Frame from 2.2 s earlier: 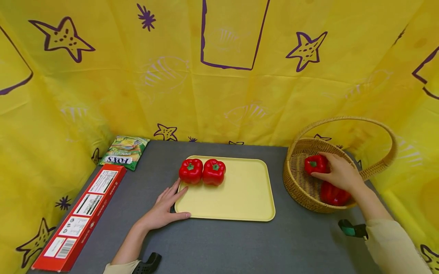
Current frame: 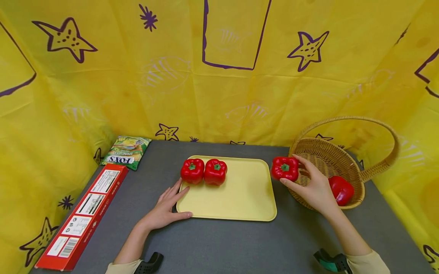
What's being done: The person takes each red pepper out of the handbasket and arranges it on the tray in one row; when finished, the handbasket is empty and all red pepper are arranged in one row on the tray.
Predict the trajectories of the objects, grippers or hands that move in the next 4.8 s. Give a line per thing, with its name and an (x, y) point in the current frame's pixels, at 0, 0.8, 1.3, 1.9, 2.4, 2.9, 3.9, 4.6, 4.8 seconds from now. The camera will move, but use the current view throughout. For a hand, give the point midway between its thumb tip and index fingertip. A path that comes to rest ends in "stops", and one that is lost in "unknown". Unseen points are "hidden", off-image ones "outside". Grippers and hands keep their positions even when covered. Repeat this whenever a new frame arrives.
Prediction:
red bell pepper: (285, 169) (263, 176) (254, 179) (247, 179) (241, 177) (238, 176) stops
right hand: (287, 169) (264, 176) (254, 178) (246, 177) (241, 175) (239, 173) (238, 176) (251, 175) (258, 173)

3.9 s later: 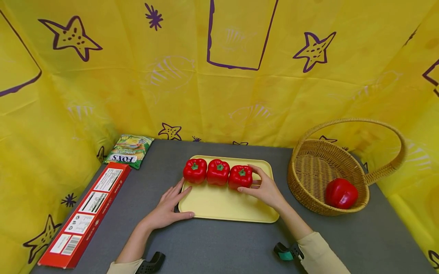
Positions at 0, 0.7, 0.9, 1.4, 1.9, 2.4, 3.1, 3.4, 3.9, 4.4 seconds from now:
red bell pepper: (341, 193) (341, 193) (341, 193) (341, 193) (341, 193) (341, 193) (341, 193) (340, 192) (338, 191) (332, 191)
right hand: (241, 177) (254, 176) (261, 174) (278, 174) (296, 172) (315, 174) (335, 180) (339, 185) (334, 184) (329, 182)

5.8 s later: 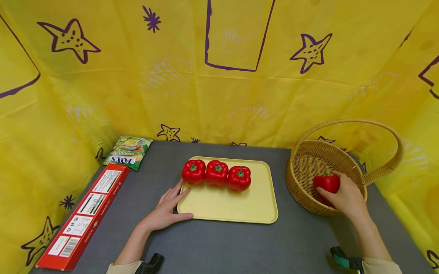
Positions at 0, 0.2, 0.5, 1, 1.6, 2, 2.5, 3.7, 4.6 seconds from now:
red bell pepper: (327, 187) (327, 184) (326, 179) (322, 173) (305, 170) (295, 171) (286, 174) (266, 181) (263, 181)
right hand: (326, 181) (327, 178) (327, 174) (323, 169) (305, 166) (294, 168) (285, 172) (264, 180) (262, 182)

